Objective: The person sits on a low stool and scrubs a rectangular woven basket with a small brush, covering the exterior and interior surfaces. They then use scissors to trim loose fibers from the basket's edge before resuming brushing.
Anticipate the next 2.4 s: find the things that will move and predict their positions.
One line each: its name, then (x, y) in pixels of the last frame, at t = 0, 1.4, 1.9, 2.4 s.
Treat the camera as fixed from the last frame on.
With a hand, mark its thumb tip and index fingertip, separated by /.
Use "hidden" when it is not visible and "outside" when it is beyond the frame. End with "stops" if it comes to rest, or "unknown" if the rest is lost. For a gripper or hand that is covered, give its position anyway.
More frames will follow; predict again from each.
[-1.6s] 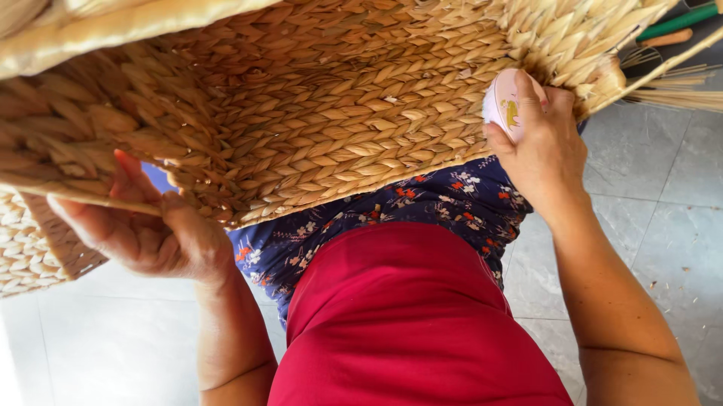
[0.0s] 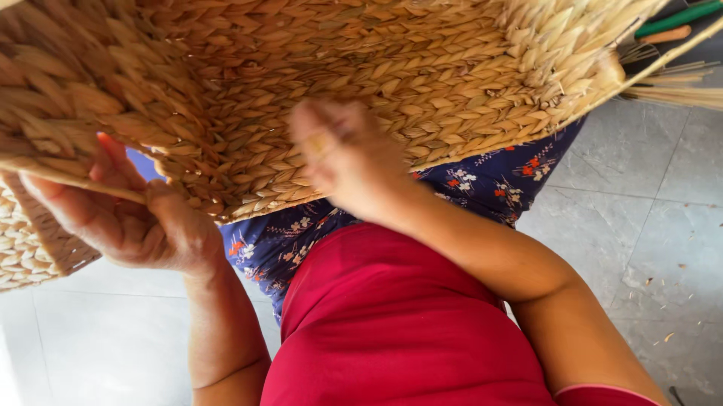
rectangular woven basket: (322, 90) (325, 84) (329, 85) (324, 45)
small pale pink scrub brush: (320, 143) (316, 110) (465, 76) (470, 115)
left hand: (152, 193)/(49, 190) (149, 190)/(41, 183) (133, 183)/(38, 188) (115, 180)/(23, 189)
right hand: (321, 166)/(321, 133) (325, 110)/(343, 117) (438, 102)/(453, 60) (456, 150)/(463, 84)

